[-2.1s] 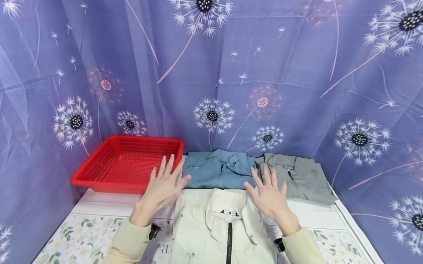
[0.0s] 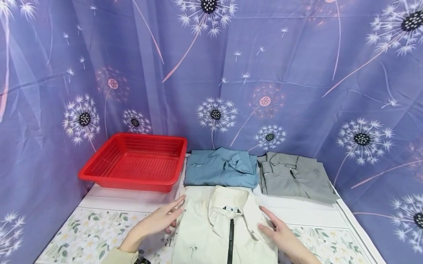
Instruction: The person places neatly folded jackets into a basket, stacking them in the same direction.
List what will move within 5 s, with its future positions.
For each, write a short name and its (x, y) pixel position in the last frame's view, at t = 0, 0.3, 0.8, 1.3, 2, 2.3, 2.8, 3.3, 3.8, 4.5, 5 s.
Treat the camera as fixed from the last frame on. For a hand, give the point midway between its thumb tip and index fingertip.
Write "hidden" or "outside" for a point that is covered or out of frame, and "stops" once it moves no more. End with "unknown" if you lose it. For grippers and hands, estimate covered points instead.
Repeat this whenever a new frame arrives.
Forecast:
cream jacket: (225, 229) (224, 229) (224, 228) (224, 227) (225, 218) (218, 197) (179, 159) (145, 151) (134, 153) (140, 156) (141, 161)
left hand: (185, 201) (189, 208) (192, 207) (193, 211) (189, 198) (178, 180) (143, 148) (113, 141) (110, 142) (116, 151) (118, 160)
right hand: (260, 215) (260, 219) (260, 215) (261, 212) (265, 198) (258, 179) (216, 145) (179, 135) (168, 139) (169, 147) (169, 158)

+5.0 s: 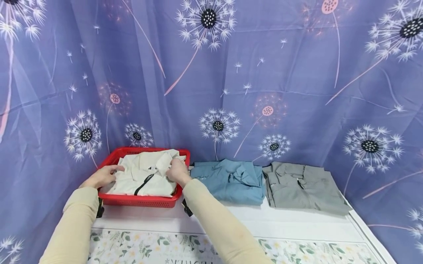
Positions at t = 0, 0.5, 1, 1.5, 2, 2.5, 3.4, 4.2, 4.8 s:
left hand: (120, 174) (120, 180) (138, 163) (176, 162) (212, 171) (203, 175) (200, 178) (205, 180) (207, 170)
right hand: (172, 170) (168, 173) (170, 162) (204, 160) (239, 164) (256, 172) (256, 181) (256, 182) (259, 172)

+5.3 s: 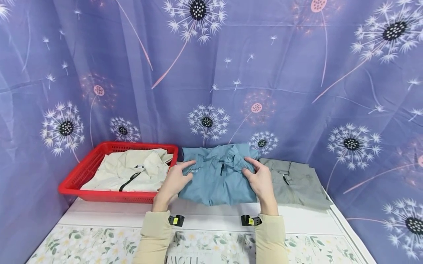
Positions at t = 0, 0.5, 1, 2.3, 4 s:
blue jacket: (217, 175) (204, 171) (178, 167) (123, 168) (128, 167)
left hand: (195, 167) (180, 164) (152, 158) (99, 159) (100, 166)
right hand: (246, 163) (233, 160) (209, 154) (155, 158) (155, 158)

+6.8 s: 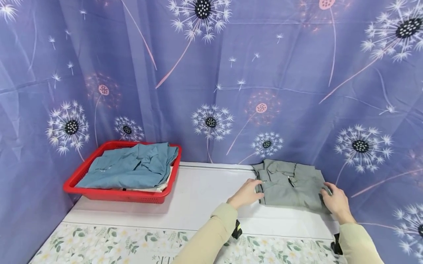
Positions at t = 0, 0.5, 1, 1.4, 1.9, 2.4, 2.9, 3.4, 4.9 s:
gray jacket: (292, 186) (293, 186) (293, 187) (294, 188) (292, 188) (292, 188) (287, 187) (270, 182) (164, 160)
left hand: (266, 189) (264, 180) (270, 182) (270, 185) (271, 181) (269, 180) (262, 176) (243, 171) (139, 153)
right hand: (326, 186) (326, 183) (322, 186) (320, 185) (318, 188) (318, 184) (317, 181) (302, 176) (201, 151)

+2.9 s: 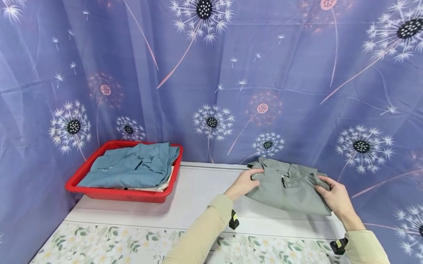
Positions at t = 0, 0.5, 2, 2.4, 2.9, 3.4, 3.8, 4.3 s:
gray jacket: (288, 187) (271, 182) (167, 160) (139, 159) (130, 162) (132, 162) stops
left hand: (263, 176) (244, 171) (141, 152) (118, 152) (110, 154) (111, 165) (113, 171) (111, 167)
right hand: (318, 182) (303, 176) (202, 150) (177, 149) (163, 152) (162, 163) (162, 166) (159, 163)

